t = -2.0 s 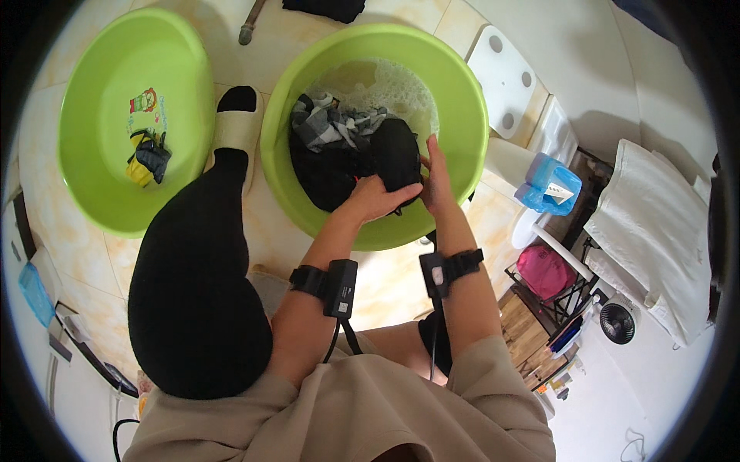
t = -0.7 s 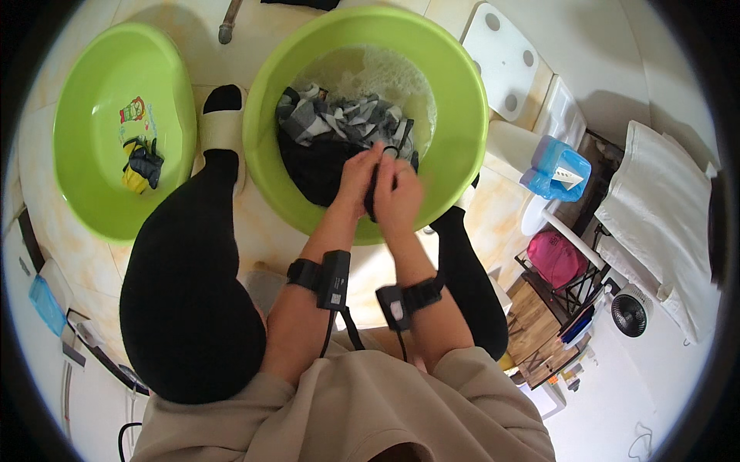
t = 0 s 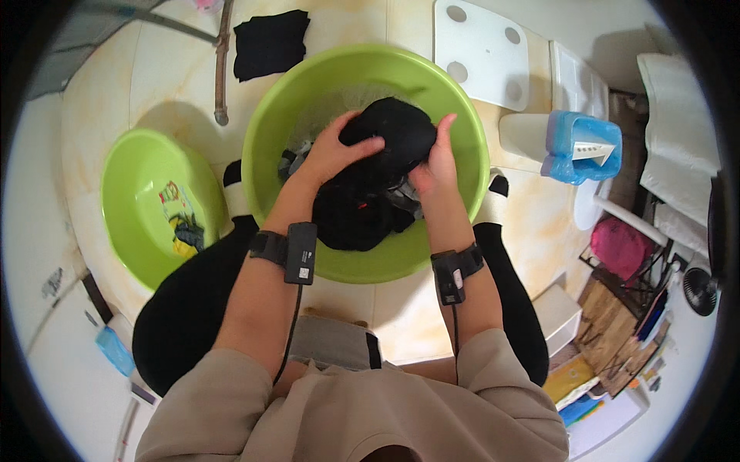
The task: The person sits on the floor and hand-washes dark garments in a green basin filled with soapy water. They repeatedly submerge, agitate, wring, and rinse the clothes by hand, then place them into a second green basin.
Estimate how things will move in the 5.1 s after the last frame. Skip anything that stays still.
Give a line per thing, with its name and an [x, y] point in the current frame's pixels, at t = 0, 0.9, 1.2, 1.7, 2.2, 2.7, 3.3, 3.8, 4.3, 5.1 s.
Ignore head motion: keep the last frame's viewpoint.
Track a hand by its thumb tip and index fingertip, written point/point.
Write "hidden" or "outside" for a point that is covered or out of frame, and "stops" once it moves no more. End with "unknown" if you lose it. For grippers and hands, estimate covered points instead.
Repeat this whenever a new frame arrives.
small black garment with straps: [390, 139] [374, 117] [372, 126] [353, 110] [359, 136] [343, 111] [346, 137] [343, 113] [369, 123] [369, 182]
left hand: [378, 147]/[362, 120] [343, 110]/[325, 99] [320, 117]/[312, 118] [344, 86]/[362, 96] [348, 113]/[350, 122] [325, 89]/[336, 101] [344, 114]/[356, 122] [324, 101]/[324, 109] [337, 120]/[311, 137] [362, 199]/[357, 203]
right hand: [456, 116]/[409, 112] [406, 136]/[409, 117] [412, 146]/[436, 133] [361, 130]/[365, 116] [384, 116]/[394, 122] [360, 116]/[375, 105] [361, 105]/[371, 115] [355, 121]/[371, 95] [399, 129]/[419, 127] [360, 244]/[354, 235]

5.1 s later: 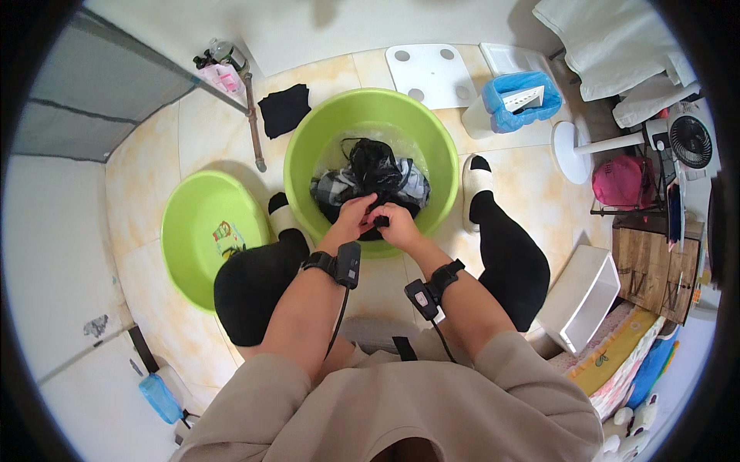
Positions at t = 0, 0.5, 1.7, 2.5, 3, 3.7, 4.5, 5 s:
small black garment with straps: [373, 179] [379, 184] [387, 176] [361, 158] [366, 178] [369, 176] [379, 166] [350, 137]
left hand: [373, 195]/[371, 200] [372, 177]/[379, 179] [386, 168]/[388, 142] [345, 103]/[355, 113] [360, 130]/[371, 139] [364, 133]/[377, 139] [385, 135]/[383, 148] [318, 85]/[341, 92]
right hand: [380, 227]/[372, 218] [386, 219]/[392, 207] [403, 132]/[398, 142] [372, 129]/[368, 139] [372, 115]/[370, 144] [373, 109]/[373, 140] [375, 95]/[376, 137] [370, 105]/[369, 136]

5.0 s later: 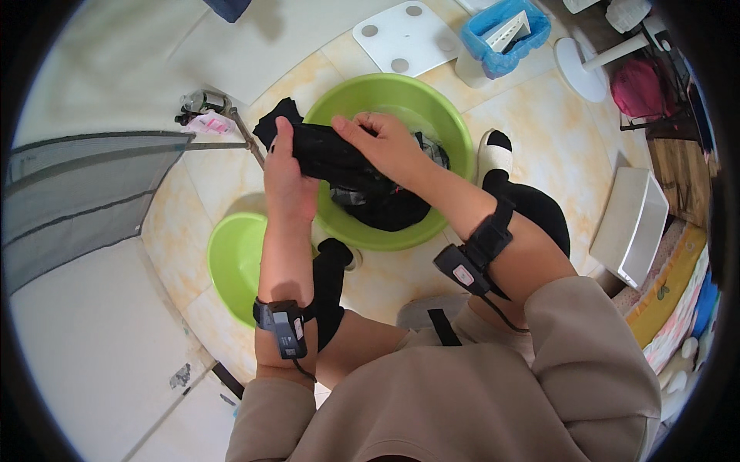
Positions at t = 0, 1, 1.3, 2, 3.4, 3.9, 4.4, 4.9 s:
small black garment with straps: [332, 158] [413, 181] [370, 191] [355, 169] [373, 216] [375, 187] [385, 179] [388, 150]
left hand: [279, 122]/[306, 114] [336, 137]/[355, 139] [342, 142]/[358, 141] [366, 166]/[353, 156] [344, 143]/[355, 149] [349, 148]/[366, 149] [362, 149]/[380, 156] [406, 159]/[402, 148]
right hand: [335, 122]/[351, 148] [343, 134]/[355, 161] [348, 124]/[358, 152] [330, 107]/[356, 142] [344, 143]/[360, 161] [357, 123]/[366, 149] [374, 109]/[384, 134] [376, 100]/[392, 131]

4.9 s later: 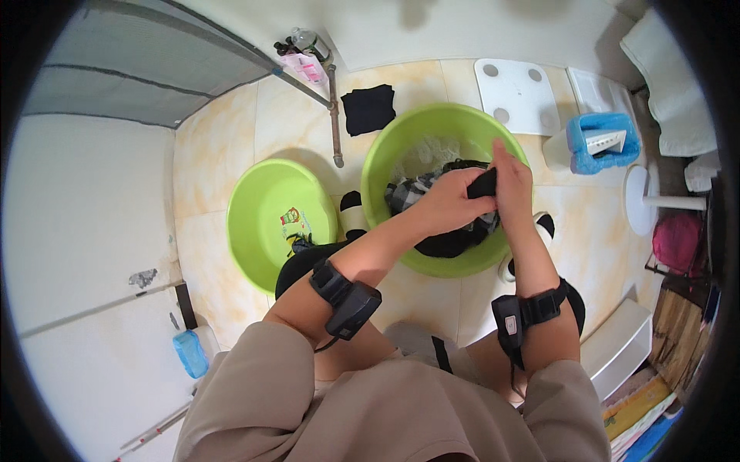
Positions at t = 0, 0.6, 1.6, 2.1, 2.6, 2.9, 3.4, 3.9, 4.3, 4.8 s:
small black garment with straps: [482, 188] [461, 184] [444, 232] [440, 235] [463, 197] [467, 192] [454, 167] [459, 193] stops
left hand: [495, 204]/[492, 193] [462, 139]/[461, 145] [467, 159]/[474, 170] [466, 159]/[475, 169] [468, 169]/[463, 169] [477, 176]/[471, 168] [435, 111]/[449, 126] [455, 153]/[466, 167] [448, 163]/[458, 174] [452, 163]/[461, 178]
right hand: [495, 143]/[491, 175] [477, 155]/[477, 171] [464, 165]/[461, 189] [453, 172]/[457, 194] [475, 143]/[476, 174] [485, 136]/[476, 162] [476, 145]/[463, 148] [474, 145]/[467, 167] [471, 158]/[464, 181] [477, 160]/[464, 185]

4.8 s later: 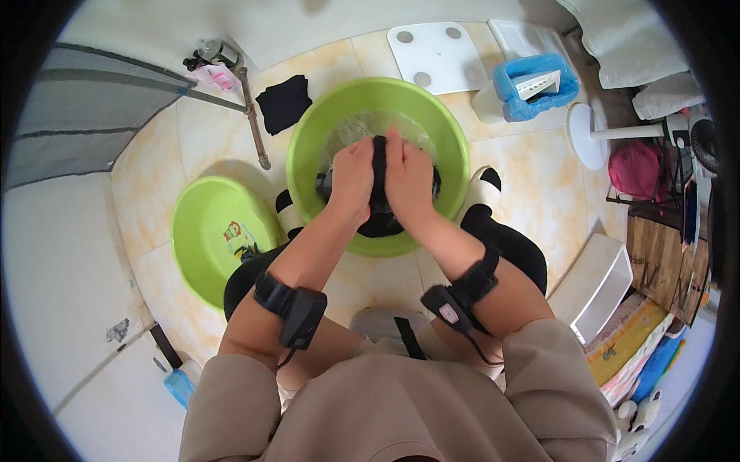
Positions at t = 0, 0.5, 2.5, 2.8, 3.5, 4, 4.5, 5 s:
small black garment with straps: [379, 176] [379, 176] [385, 188] [382, 207] [367, 160] [395, 174] [381, 167] [356, 171]
left hand: [367, 140]/[381, 154] [361, 132]/[370, 148] [372, 138]/[382, 142] [375, 143]/[386, 146] [370, 138]/[385, 143] [385, 150]/[384, 140] [384, 136]/[383, 122] [348, 135]/[367, 137]
right hand: [391, 132]/[384, 160] [395, 124]/[394, 154] [380, 139]/[378, 165] [378, 141]/[378, 165] [364, 150]/[374, 172] [394, 117]/[398, 142] [404, 111]/[384, 129] [340, 172]/[356, 180]

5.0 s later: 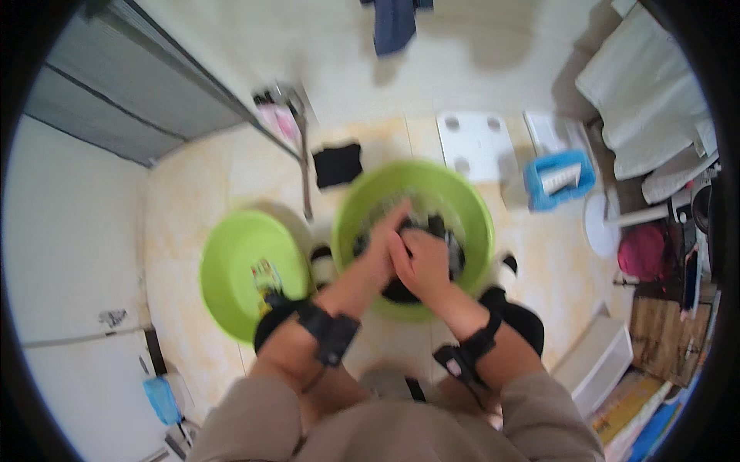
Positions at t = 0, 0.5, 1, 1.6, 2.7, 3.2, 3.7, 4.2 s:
small black garment with straps: [405, 240] [404, 261] [422, 288] [438, 266] [439, 268] [456, 244] [447, 238] [452, 258]
left hand: [402, 208]/[416, 212] [404, 207]/[416, 211] [426, 209]/[432, 214] [433, 216]/[440, 224] [462, 222]/[451, 226] [469, 204]/[454, 208] [440, 187]/[446, 203] [448, 211]/[455, 221]
right hand: [394, 238]/[404, 247] [408, 218]/[413, 235] [429, 222]/[433, 240] [445, 211]/[440, 238] [461, 191]/[452, 212] [482, 189]/[467, 184] [450, 202]/[444, 214] [449, 202]/[440, 221]

